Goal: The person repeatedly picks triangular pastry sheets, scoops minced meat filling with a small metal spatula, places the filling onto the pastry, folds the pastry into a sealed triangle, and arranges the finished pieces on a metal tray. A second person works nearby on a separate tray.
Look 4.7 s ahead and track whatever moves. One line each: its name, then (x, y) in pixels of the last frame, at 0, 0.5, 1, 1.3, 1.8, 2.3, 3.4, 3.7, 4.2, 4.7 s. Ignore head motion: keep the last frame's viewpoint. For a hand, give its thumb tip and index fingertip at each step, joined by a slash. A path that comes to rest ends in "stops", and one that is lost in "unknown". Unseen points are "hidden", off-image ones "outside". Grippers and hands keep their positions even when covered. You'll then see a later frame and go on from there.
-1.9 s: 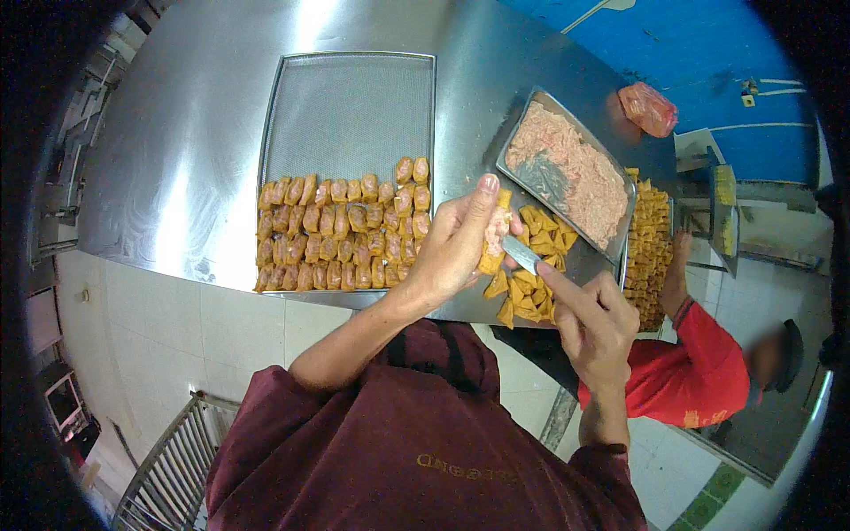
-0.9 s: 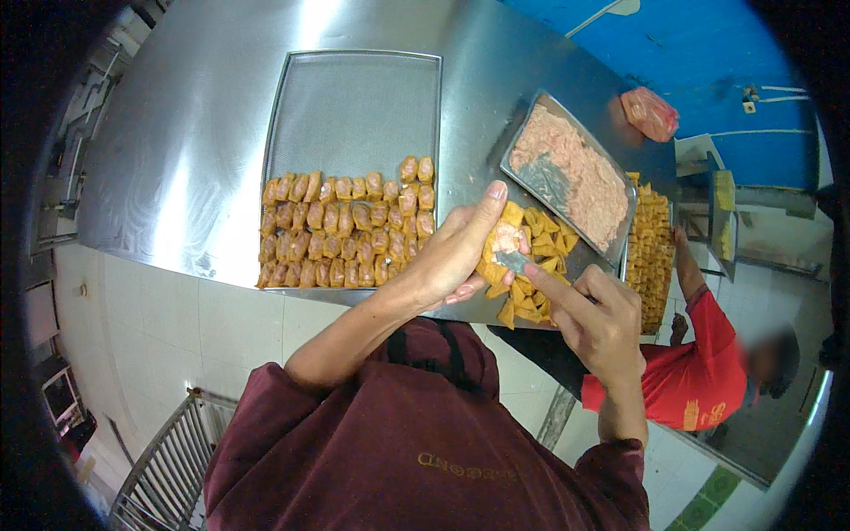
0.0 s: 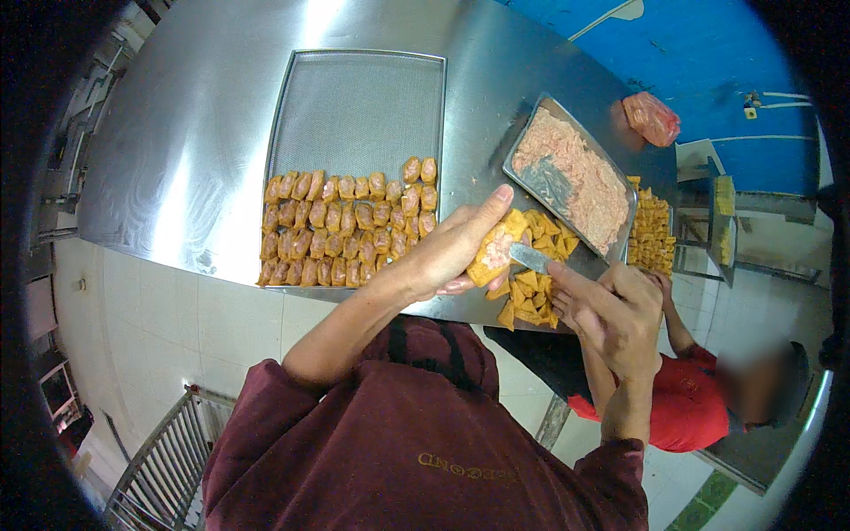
small metal spatula: (535, 260) (518, 278) (527, 255) (517, 252) (516, 252) (511, 254) (505, 247) (521, 240) (528, 233) (531, 229)
yellow triangular pastry piece: (497, 248) (500, 271) (498, 237) (493, 215) (495, 203) (406, 151) (397, 166) stops
left hand: (506, 189)/(523, 253) (518, 208)/(508, 284) (488, 174)/(519, 240) (462, 162)/(513, 212) (472, 160)/(508, 195) (410, 137)/(407, 153) (395, 159)/(388, 147) (451, 192)/(449, 183) (515, 239)/(514, 235) (519, 235)/(515, 223)
right hand: (566, 308)/(556, 270) (566, 312)/(541, 282) (562, 297)/(545, 263) (545, 294)/(532, 258) (538, 291)/(532, 260) (525, 288)/(527, 262) (499, 254)/(508, 253) (507, 252)/(521, 245) (507, 245)/(521, 252) (521, 237)/(519, 240)

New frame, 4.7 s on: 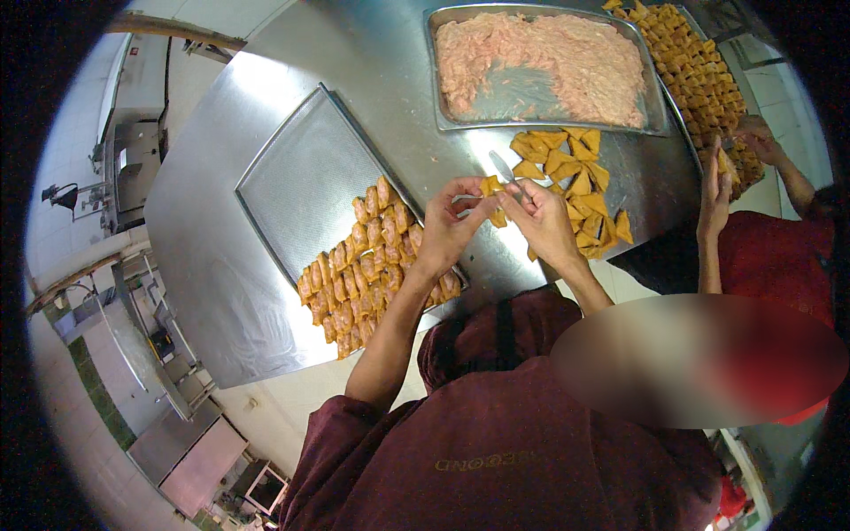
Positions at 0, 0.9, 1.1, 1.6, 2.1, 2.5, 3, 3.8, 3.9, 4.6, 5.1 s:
small metal spatula: (509, 177) (476, 98) (477, 106) (462, 99) (479, 100) (486, 107) (496, 101) (458, 132) (446, 154) (408, 306) (396, 313)
yellow triangular pastry piece: (493, 198) (470, 156) (469, 149) (466, 147) (462, 139) (453, 142) (451, 153) (422, 162) (406, 170) (279, 398) (286, 433)
left hand: (491, 201)/(484, 185) (470, 159)/(464, 144) (471, 155)/(468, 140) (468, 155)/(453, 135) (466, 149)/(450, 126) (460, 147)/(455, 131) (460, 146)/(444, 136) (449, 157)/(454, 150) (447, 164)/(451, 149) (312, 270)/(397, 269) (313, 304)/(397, 331)
right hand: (499, 197)/(506, 195) (486, 101)/(478, 99) (487, 105)/(483, 106) (477, 99)/(472, 96) (488, 99)/(485, 101) (493, 104)/(491, 112) (506, 99)/(504, 100) (483, 136)/(470, 132) (481, 162)/(457, 147) (480, 325)/(413, 323) (478, 335)/(391, 336)

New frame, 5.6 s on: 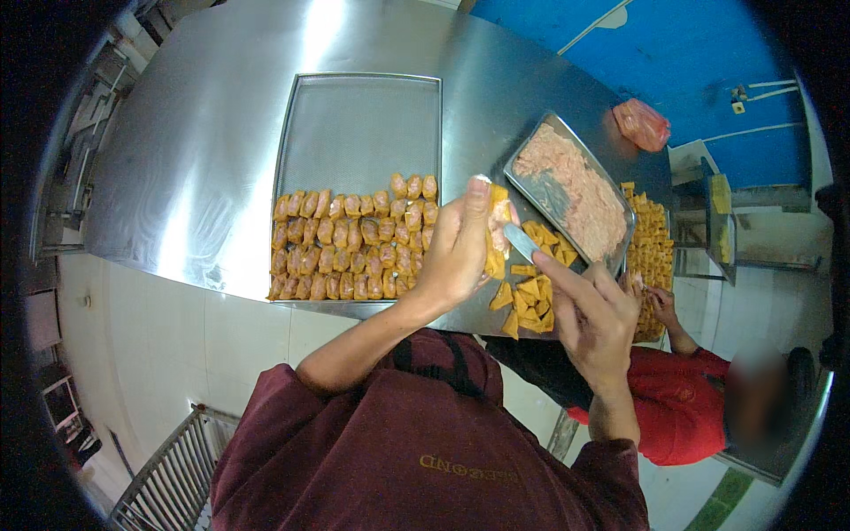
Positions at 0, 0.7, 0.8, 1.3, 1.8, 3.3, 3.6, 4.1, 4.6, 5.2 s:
small metal spatula: (526, 247) (518, 262) (529, 264) (544, 270) (530, 252) (551, 251) (544, 242) (585, 231) (579, 233) (577, 237)
yellow triangular pastry piece: (497, 231) (442, 192) (399, 170) (376, 180) (374, 180) (385, 179) stops
yellow triangular pastry piece: hidden hidden hidden hidden hidden (526, 262) (517, 251) (485, 203) (498, 199) (497, 197)
left hand: (471, 174)/(513, 222) (416, 154)/(438, 169) (398, 158)/(395, 163) (376, 175)/(364, 176) (369, 176)/(363, 180) (527, 261)/(532, 250) (511, 252)/(515, 244) (489, 200)/(486, 187) (502, 193)/(502, 188) (500, 194)/(500, 187)
right hand: (554, 291)/(543, 253) (545, 302)/(535, 269) (551, 301)/(545, 271) (554, 299)/(553, 278) (543, 281)/(541, 262) (535, 263)/(535, 264) (546, 254)/(543, 250) (586, 232)/(584, 228) (583, 234)/(579, 235) (584, 240)/(578, 240)

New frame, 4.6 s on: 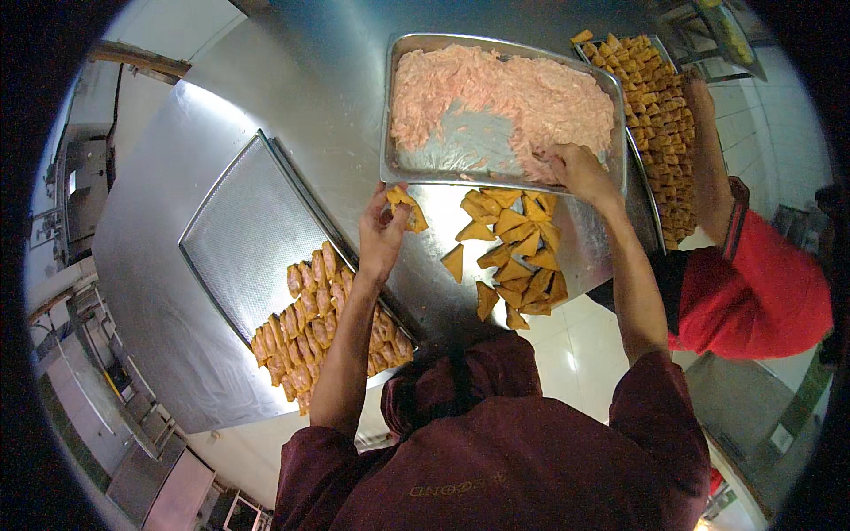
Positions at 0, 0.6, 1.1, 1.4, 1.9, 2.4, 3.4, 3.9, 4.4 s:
small metal spatula: (545, 157) (546, 164) (543, 171) (546, 173) (452, 257) (421, 412) (394, 480) (388, 461) (376, 450)
yellow triangular pastry piece: (406, 208) (404, 204) (399, 210) (406, 214) (421, 269) (349, 439) (347, 475) (359, 478) (314, 489)
left hand: (404, 202)/(405, 187) (403, 202)/(403, 186) (399, 206)/(397, 187) (408, 208)/(406, 188) (428, 260)/(434, 241) (312, 387)/(383, 370) (298, 433)/(387, 436) (312, 449)/(402, 452) (262, 438)/(346, 441)
right hand: (550, 158)/(548, 157) (556, 165)/(551, 165) (552, 173)/(550, 174) (549, 172)/(549, 172) (486, 274)/(466, 254) (487, 429)/(431, 430) (464, 494)/(396, 509) (461, 482)/(396, 488) (445, 466)/(378, 479)

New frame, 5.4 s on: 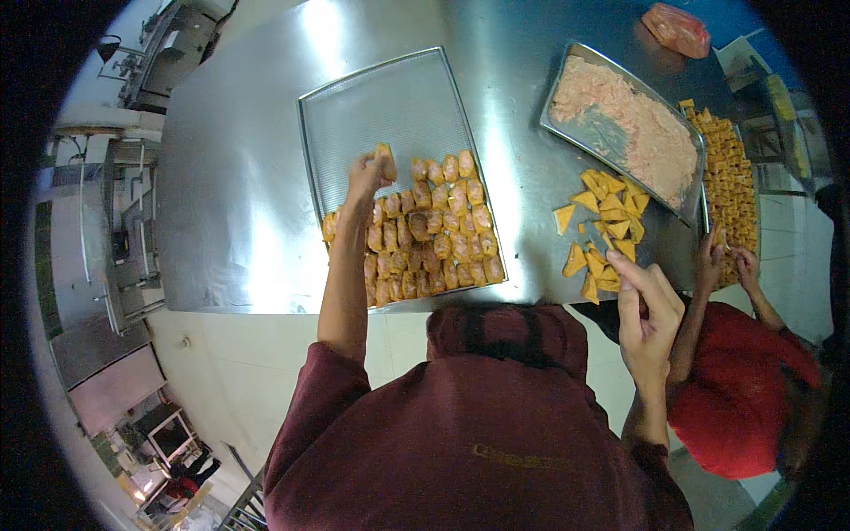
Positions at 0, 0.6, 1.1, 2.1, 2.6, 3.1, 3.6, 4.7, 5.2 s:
small metal spatula: (608, 244) (620, 233) (611, 262) (614, 220) (620, 195) (653, 194) (652, 190) (639, 180) (623, 166)
yellow triangular pastry piece: (384, 163) (402, 175) stops
yellow triangular pastry piece: (590, 288) (590, 288) (590, 287) (592, 230) (569, 212) (543, 147) (540, 138) (545, 141) (608, 166)
left hand: (387, 151)/(385, 154) (403, 168)/(394, 175) (396, 160)/(377, 155) (588, 233)/(587, 227) (571, 215)/(569, 204) (549, 147)/(547, 141) (546, 135)/(541, 134) (548, 139)/(544, 139) (612, 163)/(620, 170)
right hand: (626, 279)/(614, 252) (640, 264)/(632, 244) (601, 272)/(611, 267) (598, 235)/(600, 232) (629, 209)/(627, 207) (660, 196)/(657, 194) (659, 193)/(656, 192) (649, 182)/(643, 185) (645, 206)/(637, 170)

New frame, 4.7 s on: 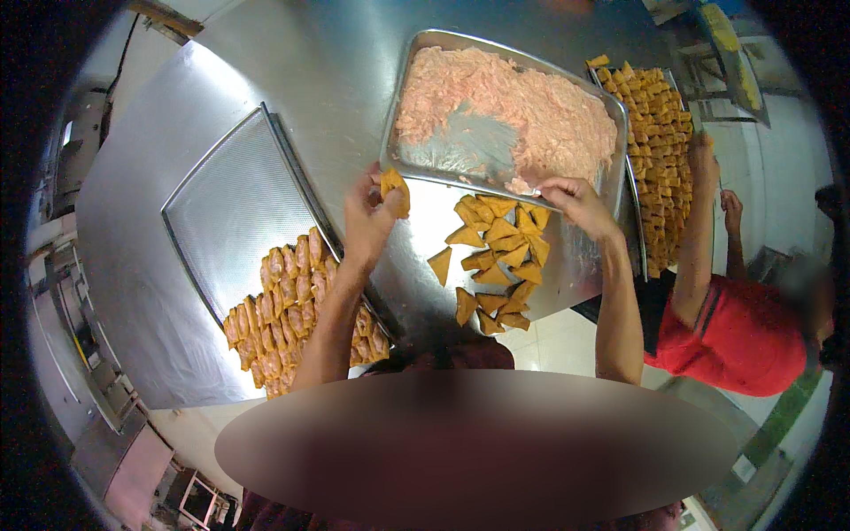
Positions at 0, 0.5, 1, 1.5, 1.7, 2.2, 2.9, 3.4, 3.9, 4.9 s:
small metal spatula: (534, 191) (454, 272) (413, 420) (388, 488) (384, 473) (386, 468) (410, 463) (390, 465) (368, 463) (410, 426)
yellow triangular pastry piece: (394, 191) (435, 274) (370, 405) (354, 453) (357, 463) (360, 471) (351, 473) (330, 468) (320, 463) (327, 393)
left hand: (395, 191)/(393, 188) (434, 280)/(461, 262) (312, 388)/(395, 374) (305, 443)/(385, 441) (304, 450)/(385, 451) (317, 464)/(390, 462) (299, 464)/(382, 462) (269, 454)/(355, 455) (257, 448)/(332, 445) (291, 383)/(327, 373)
right hand: (546, 193)/(541, 194) (500, 311)/(471, 287) (477, 445)/(425, 440) (439, 506)/(397, 511) (436, 497)/(391, 490) (451, 490)/(396, 497) (440, 485)/(431, 471) (436, 489)/(405, 485) (431, 477)/(368, 495) (481, 448)/(417, 461)

